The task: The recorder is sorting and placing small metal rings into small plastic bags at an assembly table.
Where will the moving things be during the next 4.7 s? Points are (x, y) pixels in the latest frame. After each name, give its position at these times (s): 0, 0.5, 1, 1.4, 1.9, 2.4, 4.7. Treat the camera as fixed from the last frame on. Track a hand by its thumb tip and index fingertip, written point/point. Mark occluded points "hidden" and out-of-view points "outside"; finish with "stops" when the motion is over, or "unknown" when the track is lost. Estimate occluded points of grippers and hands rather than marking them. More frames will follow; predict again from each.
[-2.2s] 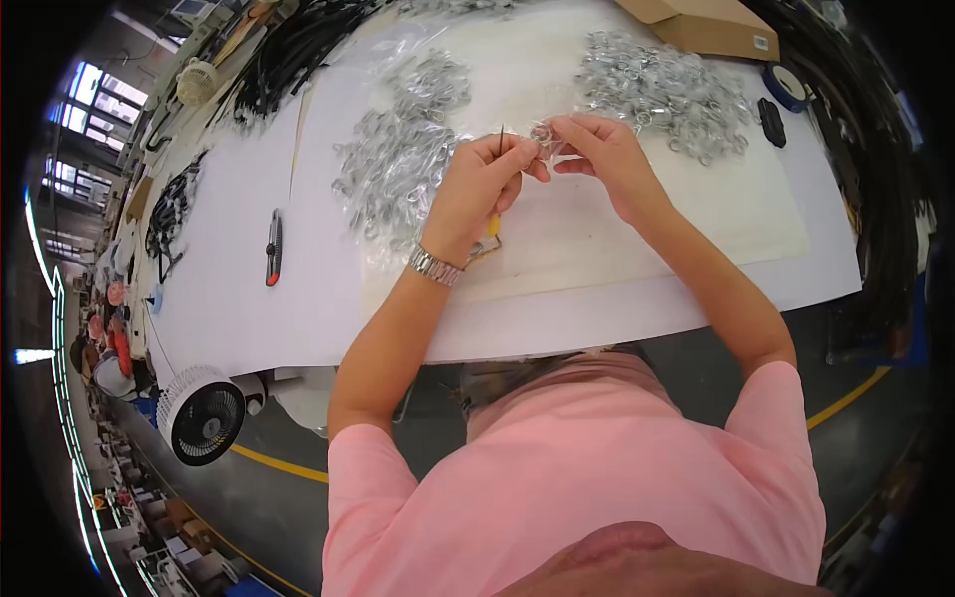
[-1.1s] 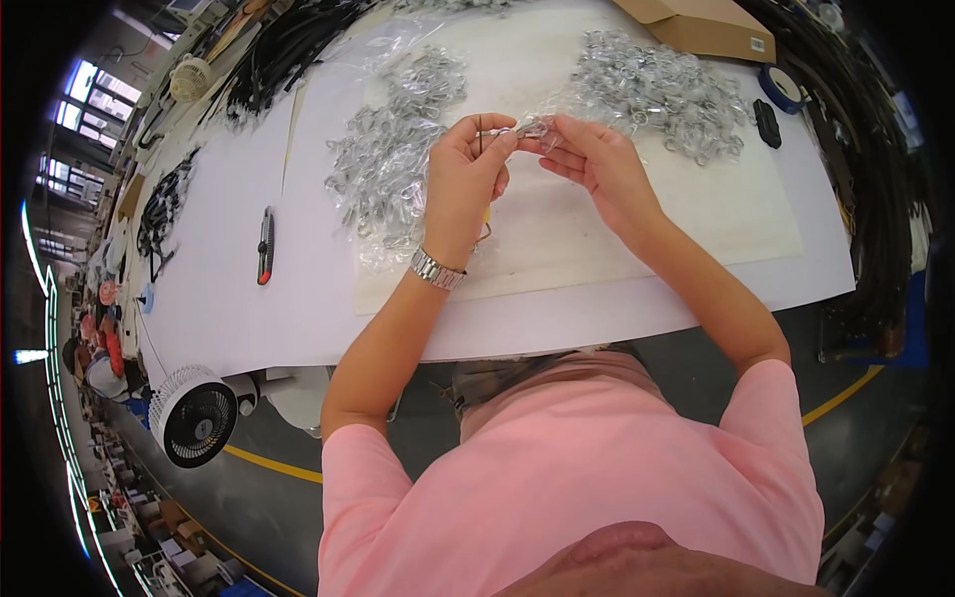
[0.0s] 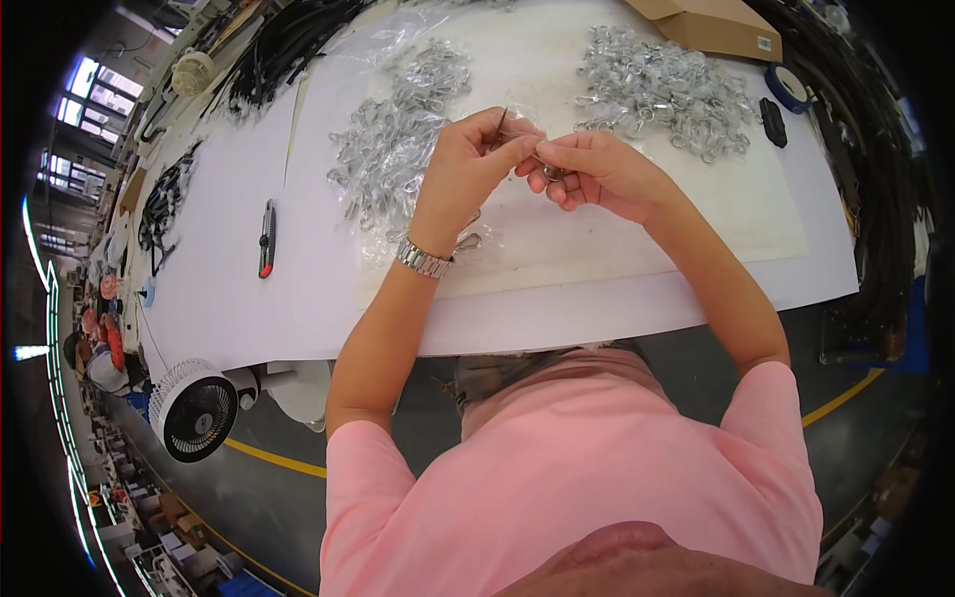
yellow-handled awl with cord: (485, 172) (458, 175) (483, 195) (502, 210) (440, 160) (465, 146) (490, 182)
metal ring clasp: (548, 167) (541, 135) (536, 142) (535, 141) hidden hidden hidden
small clear plastic bag: (537, 152) (536, 132) (536, 142) (535, 141) hidden hidden hidden
small clear plastic bag: hidden hidden hidden hidden hidden (533, 149) (559, 127)
left hand: (534, 138)/(535, 139) (483, 114)/(501, 105) (531, 148)/(543, 142) (528, 142)/(547, 142) (421, 105)/(436, 96) (504, 120)/(506, 132) (524, 133)/(533, 135)
right hand: (542, 141)/(529, 165) (549, 140)/(545, 161) (560, 161)/(560, 155) (561, 155)/(563, 149) (503, 130)/(498, 118) (538, 138)/(536, 146) (579, 101)/(552, 111)

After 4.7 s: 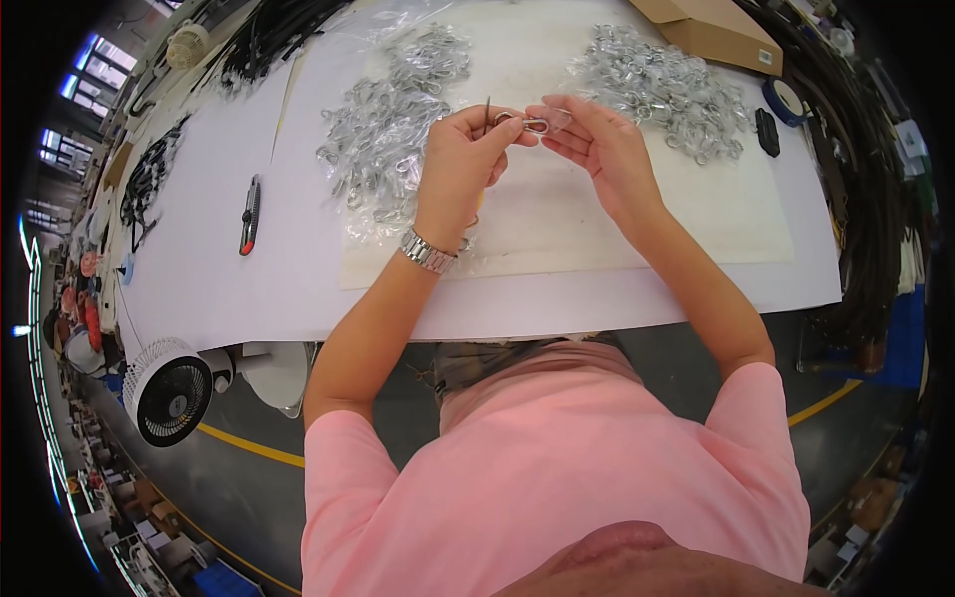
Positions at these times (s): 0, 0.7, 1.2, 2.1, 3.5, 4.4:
yellow-handled awl with cord: (483, 167) (486, 163) (481, 157) (473, 147) (516, 141) (432, 146)
metal ring clasp: (522, 124) (525, 122) (535, 116) (537, 153) (532, 129) hidden
small clear plastic bag: (557, 118) (558, 114) (545, 115) (531, 146) (532, 129) hidden
left hand: (522, 120)/(530, 123) (525, 121)/(526, 120) (522, 116)/(521, 121) (526, 121)/(519, 128) (532, 133)/(551, 136) (425, 80)/(441, 71)
right hand: (579, 94)/(550, 102) (582, 95)/(548, 105) (567, 105)/(539, 107) (535, 128)/(521, 155) (551, 141)/(553, 137) (486, 163)/(503, 153)

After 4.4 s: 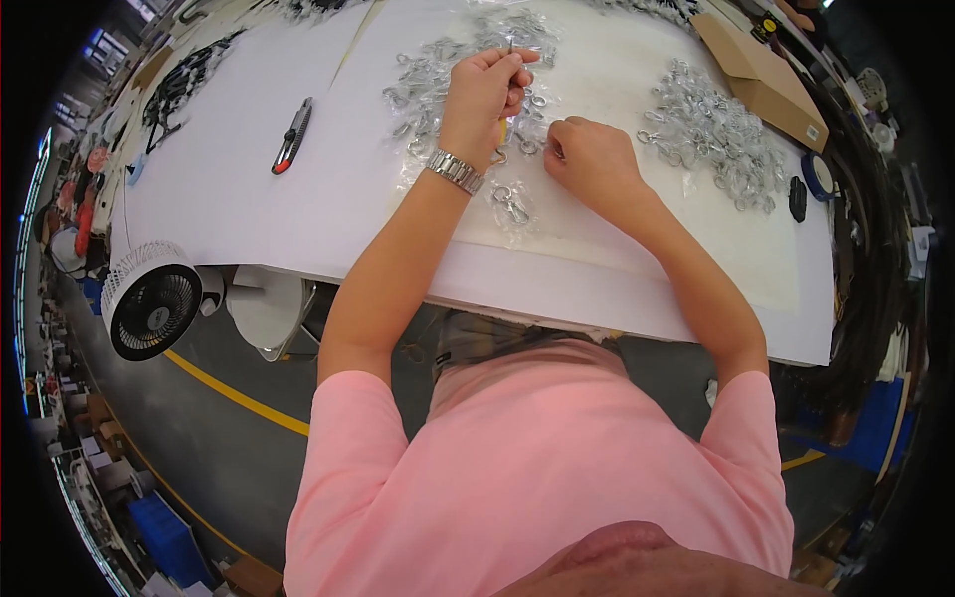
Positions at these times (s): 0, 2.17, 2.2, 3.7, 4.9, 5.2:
yellow-handled awl with cord: (503, 119) (537, 129) (538, 129) (555, 174) (556, 149) (565, 157)
metal ring clasp: hidden (602, 134) (600, 132) (620, 148) (603, 126) (621, 139)
small clear plastic bag: hidden (606, 134) (606, 133) (628, 156) (628, 133) (624, 131)
left hand: (517, 55)/(533, 53) (592, 115)/(583, 127) (591, 114)/(581, 126) (613, 153)/(611, 159) (601, 123)/(605, 122) (613, 141)/(609, 125)
right hand: (546, 151)/(563, 147) (630, 136)/(617, 144) (633, 132)/(620, 140) (644, 129)/(614, 129) (657, 125)/(624, 125) (652, 129)/(622, 123)

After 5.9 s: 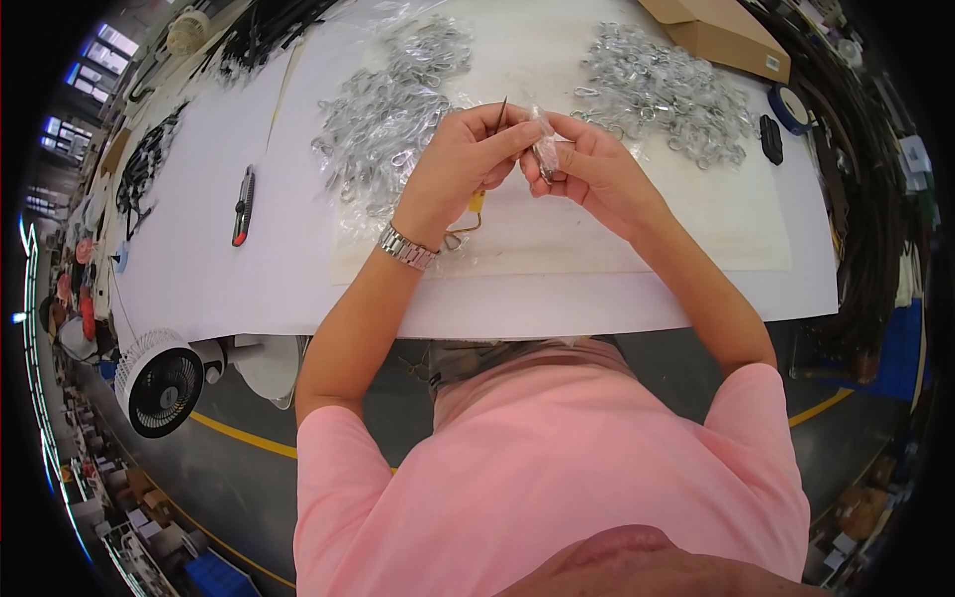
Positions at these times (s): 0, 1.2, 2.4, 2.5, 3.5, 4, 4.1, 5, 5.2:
yellow-handled awl with cord: (483, 176) (492, 152) (357, 198) (362, 209) (435, 206) (443, 161) (449, 159) (465, 128) (474, 149)
metal ring clasp: (546, 161) (535, 142) hidden hidden hidden hidden hidden hidden hidden
metal ring clasp: (445, 235) (445, 235) (434, 237) (439, 230) (489, 162) (498, 158) (510, 163) (543, 138) (568, 105)
small clear plastic bag: (449, 240) (449, 240) (434, 239) (439, 232) (489, 161) (506, 159) (516, 168) (546, 152) (564, 115)
left hand: (533, 122)/(541, 135) (516, 139)/(545, 134) (376, 164)/(392, 163) (380, 182)/(396, 181) (476, 140)/(481, 152) (488, 123)/(480, 136) (492, 121)/(486, 135) (512, 100)/(517, 105) (521, 112)/(523, 118)
right hand: (555, 138)/(521, 128) (551, 144)/(544, 167) (439, 251)/(441, 229) (448, 235)/(447, 223) (505, 130)/(494, 134) (507, 147)/(498, 143) (504, 144)/(496, 140) (534, 135)/(522, 146) (568, 85)/(550, 95)

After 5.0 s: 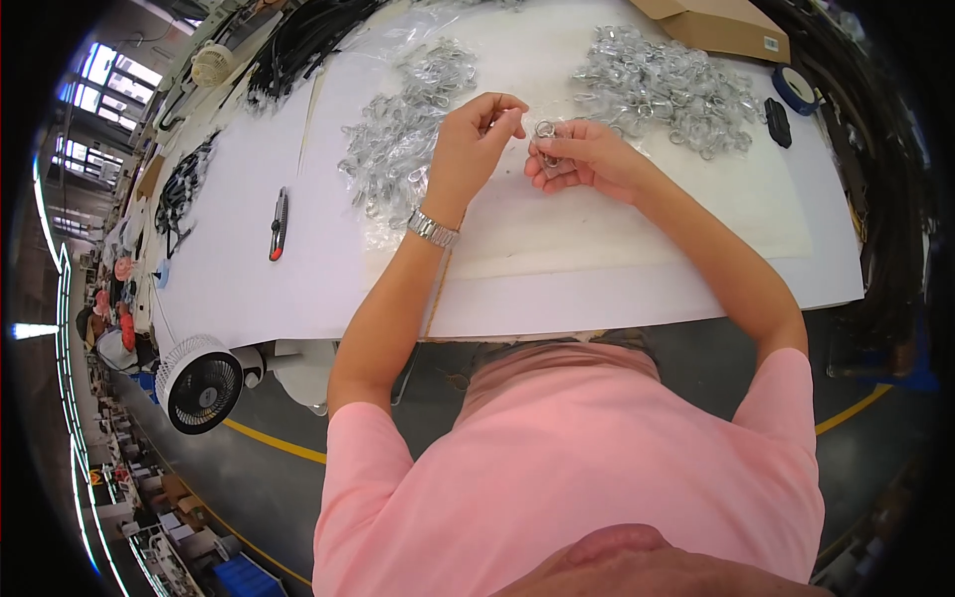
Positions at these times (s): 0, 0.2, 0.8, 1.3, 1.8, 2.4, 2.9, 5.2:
yellow-handled awl with cord: (477, 142) (488, 161) (520, 197) (515, 199) (503, 185) (519, 170) (492, 180) (451, 159)
metal ring clasp: (548, 145) (568, 111) (558, 125) (566, 141) (540, 136) (562, 125) (557, 139) hidden
small clear plastic bag: (552, 158) (566, 121) (555, 131) (561, 137) (578, 117) (562, 121) (553, 131) hidden
left hand: (517, 112)/(524, 116) (527, 122)/(531, 128) (563, 138)/(568, 158) (566, 156)/(570, 166) (540, 129)/(549, 139) (558, 134)/(552, 117) (520, 113)/(541, 120) (463, 105)/(483, 101)
right hand: (541, 143)/(531, 154) (567, 92)/(553, 104) (577, 93)/(540, 108) (579, 114)/(555, 130) (602, 95)/(572, 105) (589, 111)/(562, 117) (564, 122)/(546, 139) (610, 107)/(605, 87)

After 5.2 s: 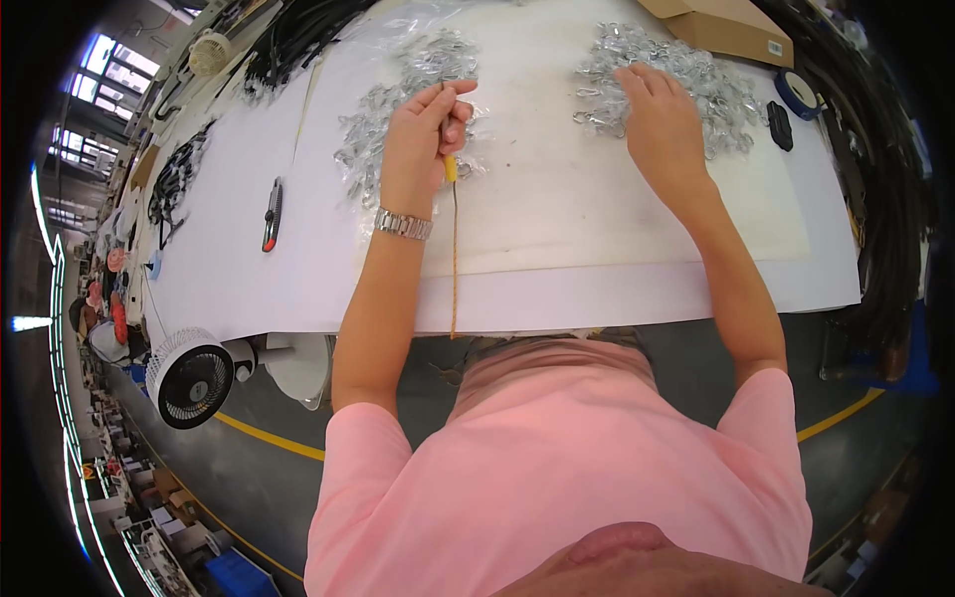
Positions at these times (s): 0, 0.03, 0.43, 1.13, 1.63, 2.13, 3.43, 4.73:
yellow-handled awl with cord: (449, 152) (442, 150) (421, 140) (468, 162) (501, 161) (492, 152) (493, 179) (500, 185)
metal ring clasp: hidden hidden hidden (541, 140) (573, 167) (564, 104) (539, 135) (555, 121)
small clear plastic bag: hidden hidden hidden (546, 143) (570, 164) (568, 120) (573, 117) (551, 131)
left hand: (463, 98)/(483, 94) (444, 91)/(465, 85) (408, 84)/(428, 77) (517, 115)/(514, 132) (540, 135)/(524, 149) (534, 114)/(537, 120) (537, 124)/(544, 132) (541, 125)/(540, 136)
right hand: (612, 104)/(609, 84) (605, 104)/(601, 82) (488, 142)/(490, 137) (548, 114)/(546, 131) (550, 151)/(547, 164) (569, 94)/(547, 102) (591, 95)/(565, 104) (567, 108)/(534, 116)

